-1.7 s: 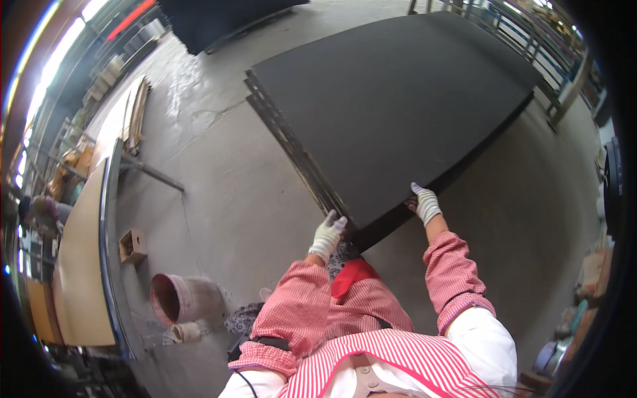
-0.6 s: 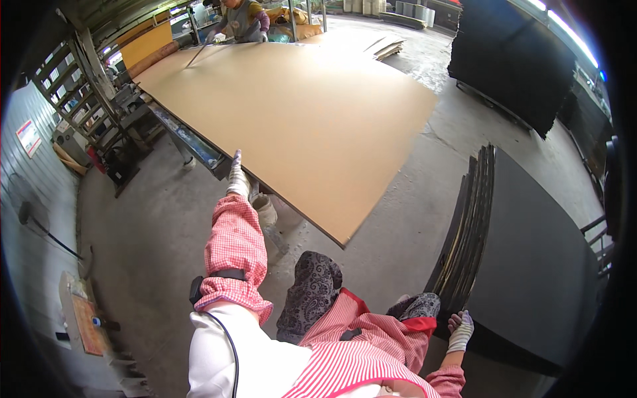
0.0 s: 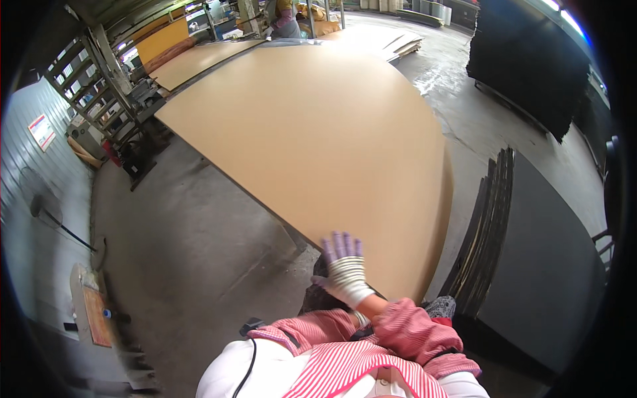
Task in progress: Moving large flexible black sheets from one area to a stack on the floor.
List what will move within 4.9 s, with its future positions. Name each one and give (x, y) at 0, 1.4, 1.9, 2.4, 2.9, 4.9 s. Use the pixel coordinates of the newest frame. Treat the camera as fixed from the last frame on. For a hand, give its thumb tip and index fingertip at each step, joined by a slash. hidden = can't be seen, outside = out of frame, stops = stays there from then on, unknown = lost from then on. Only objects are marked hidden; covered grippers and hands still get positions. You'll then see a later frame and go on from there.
large flexible black and tan sheet: (323, 139) (522, 275) (520, 282) (541, 283) (537, 283) hidden
large flexible black and tan sheet: (194, 62) (194, 62) (194, 62) (194, 62) (194, 62) (575, 271)
left hand: (393, 300)/(392, 297) (379, 261)/(364, 246) (416, 277)/(409, 272) (497, 288)/(494, 281) (490, 307)/(480, 303) (567, 125)/(579, 119)
right hand: (318, 275)/(329, 237) (470, 347)/(464, 341) (508, 345)/(501, 340) (508, 322)/(501, 323) (509, 338)/(497, 344) (537, 338)/(531, 342)

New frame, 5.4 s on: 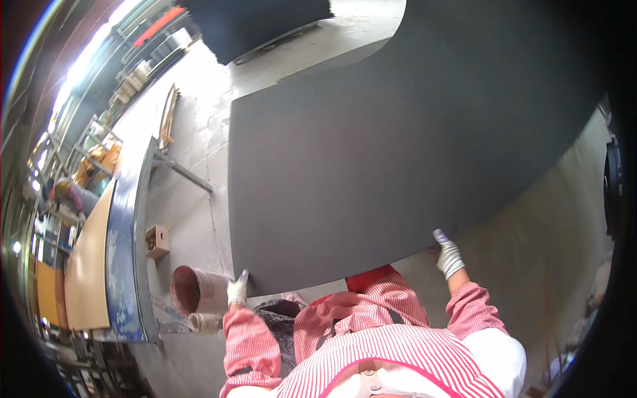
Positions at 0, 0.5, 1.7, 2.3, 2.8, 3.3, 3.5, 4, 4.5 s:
large flexible black and tan sheet: (398, 154) (425, 142) (356, 131) (356, 131) (356, 131) (356, 131) (356, 131) (356, 131) hidden
large flexible black and tan sheet: (88, 269) (88, 269) (88, 269) (147, 272) (112, 279) (334, 139) (366, 62) (367, 162) (398, 143)
left hand: (241, 271)/(233, 272) (285, 269)/(283, 263) (170, 331)/(180, 317) (263, 293)/(265, 292) (203, 306)/(200, 297) (267, 20)/outside (421, 124)/(404, 71) (275, 277)/(276, 281) (277, 244)/(274, 242)
right hand: (437, 229)/(432, 233) (472, 190)/(465, 198) (411, 226)/(414, 236) (260, 299)/(254, 284) (262, 226)/(249, 215) (493, 182)/(487, 177) (478, 213)/(470, 202) (428, 229)/(423, 235) (452, 214)/(445, 216)

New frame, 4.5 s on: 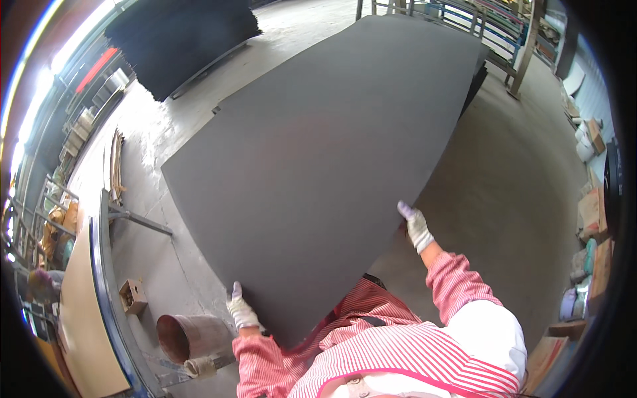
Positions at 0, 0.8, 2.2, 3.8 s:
large flexible black and tan sheet: (323, 154) (344, 113) (298, 138) hidden
large flexible black and tan sheet: (88, 318) (88, 318) (99, 353) (362, 123)
left hand: (237, 283)/(235, 281) (227, 316)/(232, 313) (139, 359)/(133, 348) (291, 224)/(287, 224)
right hand: (401, 204)/(394, 207) (391, 151)/(389, 156) (242, 204)/(241, 192) (402, 173)/(402, 178)

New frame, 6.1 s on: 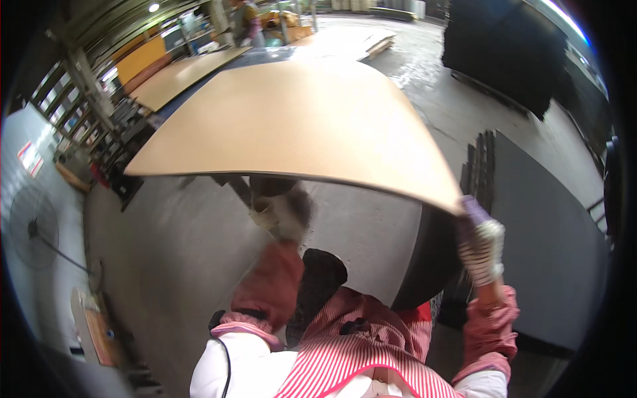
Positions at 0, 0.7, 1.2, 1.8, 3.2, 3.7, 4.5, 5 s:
large flexible black and tan sheet: (299, 124) (559, 252) (550, 273) (558, 272) (538, 234) (538, 234) hidden hidden
large flexible black and tan sheet: (179, 78) (179, 78) (179, 78) (179, 78) (311, 130) (295, 143) (534, 279) (534, 277)
left hand: (302, 203)/(306, 193) (516, 287)/(532, 268) (368, 254)/(363, 245) (464, 259)/(455, 252) (286, 200)/(290, 201) (380, 292)/(379, 284) unknown
right hand: (465, 225)/(465, 208) (499, 354)/(489, 359) (488, 346)/(482, 341) (524, 324)/(515, 326) (452, 257)/(452, 252) (305, 230)/(304, 209) (518, 346)/(517, 346) (485, 354)/(478, 346)

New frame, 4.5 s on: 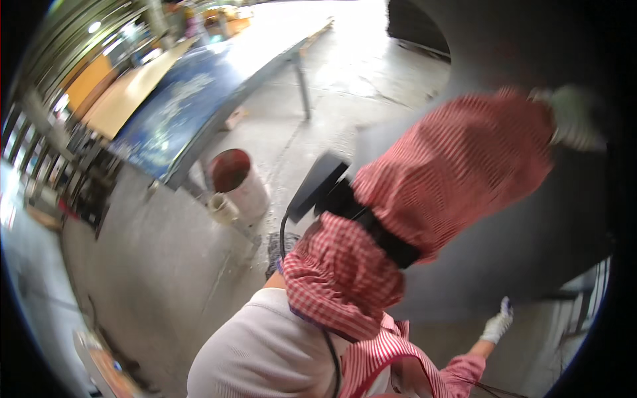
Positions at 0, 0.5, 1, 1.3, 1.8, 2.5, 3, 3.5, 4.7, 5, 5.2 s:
large flexible black and tan sheet: (508, 229) (506, 228) (508, 217) (512, 209) (513, 193) (485, 176) (485, 176) (485, 176) hidden hidden hidden
large flexible black and tan sheet: (129, 95) (129, 95) (129, 95) (129, 95) (129, 95) (213, 126) (206, 133) (337, 78) (491, 214) (503, 212) (506, 210)
left hand: (597, 162)/(590, 114) (341, 223)/(321, 208) (370, 202)/(363, 200) (427, 192)/(417, 188) (461, 225)/(450, 216) (209, 175)/(215, 177) (349, 267)/(346, 259) (175, 85)/(184, 63) (330, 216)/(329, 211) (372, 205)/(370, 202) (418, 201)/(413, 201)
right hand: (508, 297)/(507, 296) (474, 310)/(465, 302) (507, 288)/(499, 284) (513, 275)/(508, 273) (501, 270)/(497, 272) (439, 217)/(436, 218) (247, 218)/(240, 195) (502, 199)/(505, 186) (478, 302)/(472, 298) (515, 285)/(508, 279) (525, 276)/(516, 274)

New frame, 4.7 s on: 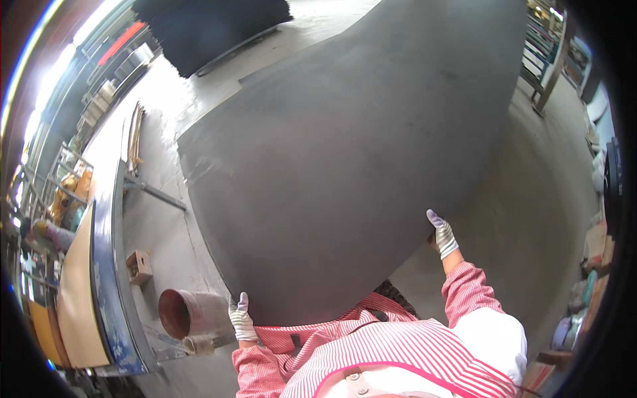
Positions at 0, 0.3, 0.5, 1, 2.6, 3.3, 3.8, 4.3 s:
large flexible black and tan sheet: (348, 159) (359, 141) (369, 127) (370, 108) (249, 157) hidden hidden hidden
large flexible black and tan sheet: (78, 294) (78, 294) (78, 294) (78, 294) (88, 339) (367, 98) (341, 165) (368, 138)
left hand: (244, 292)/(242, 288) (255, 259)/(255, 255) (285, 215)/(286, 214) (324, 190)/(311, 191) (144, 339)/(138, 325) (285, 161)/(263, 124) (231, 285)/(235, 282) (229, 251)/(233, 249)
right hand: (432, 212)/(425, 211) (448, 166)/(438, 167) (451, 145)/(442, 150) (425, 156)/(426, 160) (218, 213)/(206, 201) (447, 178)/(448, 188) (434, 199)/(428, 202) (448, 165)/(442, 162)

